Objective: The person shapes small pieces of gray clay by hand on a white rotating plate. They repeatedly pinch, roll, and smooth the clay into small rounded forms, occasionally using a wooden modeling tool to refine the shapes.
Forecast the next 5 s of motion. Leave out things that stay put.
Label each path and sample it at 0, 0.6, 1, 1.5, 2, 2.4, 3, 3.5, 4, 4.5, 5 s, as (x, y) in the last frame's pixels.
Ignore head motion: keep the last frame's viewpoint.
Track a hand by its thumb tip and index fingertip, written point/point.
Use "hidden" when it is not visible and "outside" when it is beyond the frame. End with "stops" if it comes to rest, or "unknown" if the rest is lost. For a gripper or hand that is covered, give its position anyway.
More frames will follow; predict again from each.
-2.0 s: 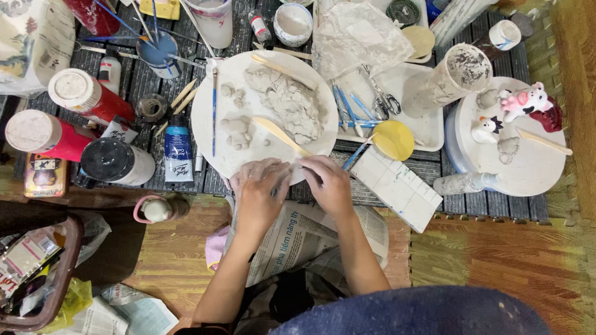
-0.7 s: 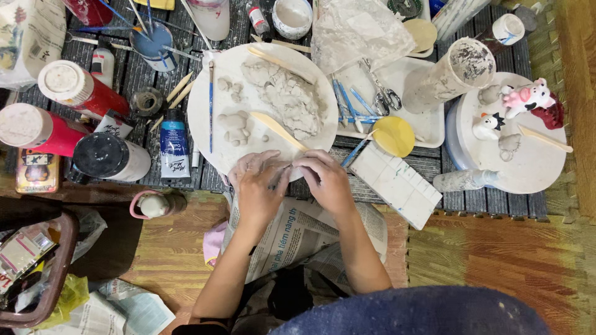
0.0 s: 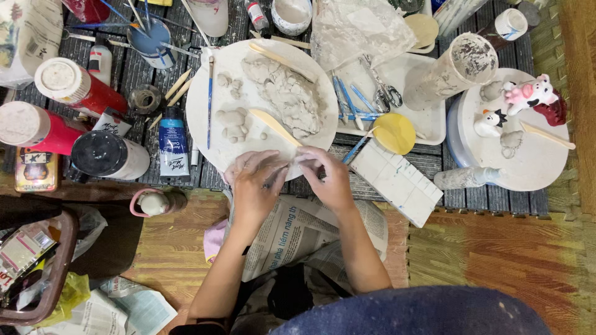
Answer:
thin blue paintbrush: (210, 102) (210, 102) (210, 102) (210, 102) (210, 102) (210, 102) (208, 100) (213, 30) outside (310, 129) (320, 142)
small shaped gray clay piece: (291, 163) (289, 162) (290, 164) (285, 166) (288, 164) (278, 168) (263, 175) (261, 175) (244, 171) (251, 156) (260, 161)
left hand: (283, 174)/(283, 163) (282, 172)/(282, 162) (281, 175)/(282, 164) (279, 176)/(281, 164) (283, 176)/(281, 167) (275, 183)/(264, 172) (265, 181)/(262, 176) (264, 184)/(260, 176) (247, 175)/(246, 167) (251, 164)/(244, 158) (259, 167)/(255, 161)
right hand: (300, 166)/(301, 149) (295, 167)/(294, 150) (299, 169)/(298, 154) (290, 171)/(289, 163) (301, 161)/(297, 154) (236, 132)/(219, 125) (212, 136)/(197, 133) (226, 21)/(226, 11) outside (340, 118)/(342, 109) (362, 127)/(363, 119)

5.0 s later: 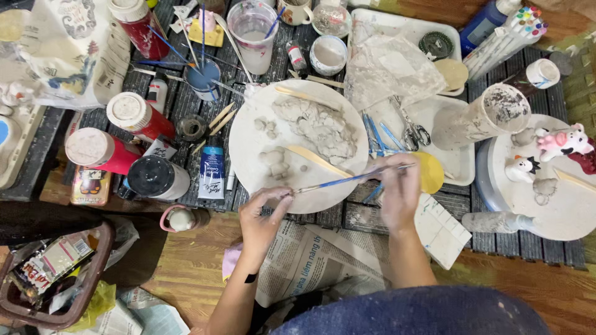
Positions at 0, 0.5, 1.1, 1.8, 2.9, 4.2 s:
thin blue paintbrush: (349, 179) (388, 181) (382, 187) stops
small shaped gray clay piece: (291, 193) (278, 198) (280, 199) (319, 209) stops
left hand: (289, 198)/(285, 192) (276, 202)/(272, 198) (277, 205)/(276, 197) (313, 215)/(313, 207) (316, 216)/(314, 208) (315, 220)/(314, 210)
right hand: (392, 168)/(393, 161) (346, 179)/(342, 179) (302, 198)/(302, 191) (326, 214)/(325, 207) stops

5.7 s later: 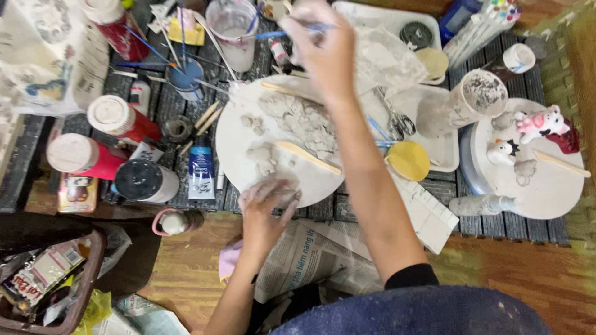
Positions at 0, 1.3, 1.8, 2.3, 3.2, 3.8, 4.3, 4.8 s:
thin blue paintbrush: (284, 33) (219, 76) stops
small rolled gray clay piece: hidden hidden hidden hidden hidden (337, 143) (332, 138) (329, 171)
left hand: (295, 202)/(292, 193) (289, 201)/(290, 191) (284, 202)/(285, 191) (286, 202)/(285, 192) (287, 204)/(286, 193) (283, 201)/(284, 192) (281, 201)/(282, 191) (275, 208)/(275, 199)
right hand: (289, 27)/(293, 29) (335, 138)/(337, 132) (328, 134)/(331, 127) (320, 133)/(328, 122) (319, 129)/(324, 127) (341, 145)/(342, 138) (339, 141)/(334, 132) (338, 173)/(330, 168)

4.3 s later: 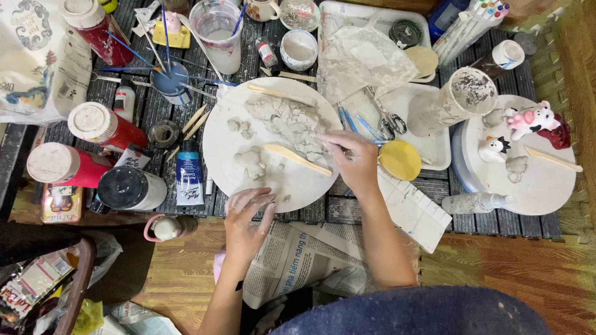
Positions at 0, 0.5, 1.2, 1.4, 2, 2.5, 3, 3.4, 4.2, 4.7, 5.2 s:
small rolled gray clay piece: (321, 140) (319, 173) (309, 187) (306, 191) (297, 204) (289, 203) (305, 202) (297, 193) (295, 192) (300, 192) (332, 144)
left hand: (272, 204)/(273, 194) (266, 211)/(266, 202) (260, 174)/(300, 162) (264, 188)/(292, 149) (265, 169)/(303, 155) (251, 181)/(290, 154) (246, 208)/(260, 195) (285, 206)/(279, 190) stops
right hand: (329, 142)/(323, 134) (329, 174)/(321, 170) (293, 191)/(285, 165) (262, 256)/(254, 188) (301, 212)/(303, 200) (291, 210)/(293, 200) (304, 205)/(309, 201) (304, 198)/(298, 191) (298, 200)/(292, 183) (304, 202)/(298, 181) (335, 145)/(338, 139)

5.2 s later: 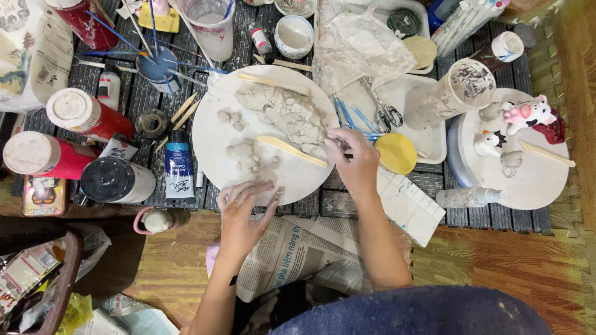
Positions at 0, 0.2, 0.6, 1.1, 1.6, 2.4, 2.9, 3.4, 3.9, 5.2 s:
small rolled gray clay piece: (327, 140) (320, 133) (322, 135) (323, 141) (325, 139) (331, 153) (327, 179) hidden hidden (298, 204)
left hand: (275, 203)/(270, 185) (275, 203)/(269, 184) (274, 204)/(269, 185) (274, 204)/(267, 185) (273, 206)/(267, 188) (269, 205)/(263, 188) (260, 209)/(254, 193) (249, 188)/(285, 171) (267, 289)/(257, 200) (231, 191)/(274, 159)
right hand: (330, 140)/(333, 134) (323, 136)/(325, 127) (325, 141)/(325, 133) (325, 147)/(329, 135) (326, 142)/(329, 132) (333, 157)/(336, 144) (330, 179)/(335, 175) (280, 221)/(265, 205) (286, 285)/(255, 204) (299, 209)/(300, 203)

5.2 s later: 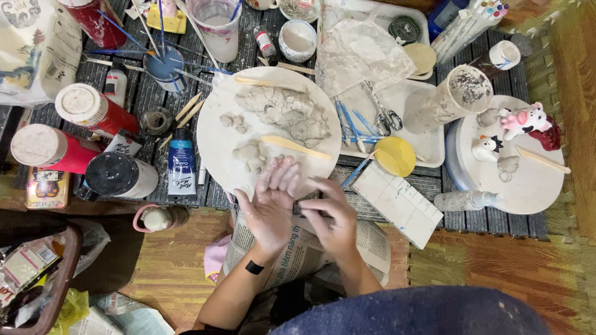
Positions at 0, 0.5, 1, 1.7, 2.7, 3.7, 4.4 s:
small rolled gray clay piece: (299, 205) (306, 208) (311, 200) (314, 189) (304, 186) (290, 190) (288, 190)
left hand: (234, 190)/(277, 160) (228, 194)/(269, 169) (242, 203)/(243, 176) (279, 207)/(275, 191) (283, 202)/(278, 185) (278, 199)/(272, 181) (278, 197)/(271, 182)
right hand: (300, 210)/(301, 204) (310, 209)/(310, 205) (313, 203)/(316, 200) (313, 190)/(316, 188) (305, 190)/(307, 183) (292, 195)/(292, 185) (290, 193)/(290, 184)

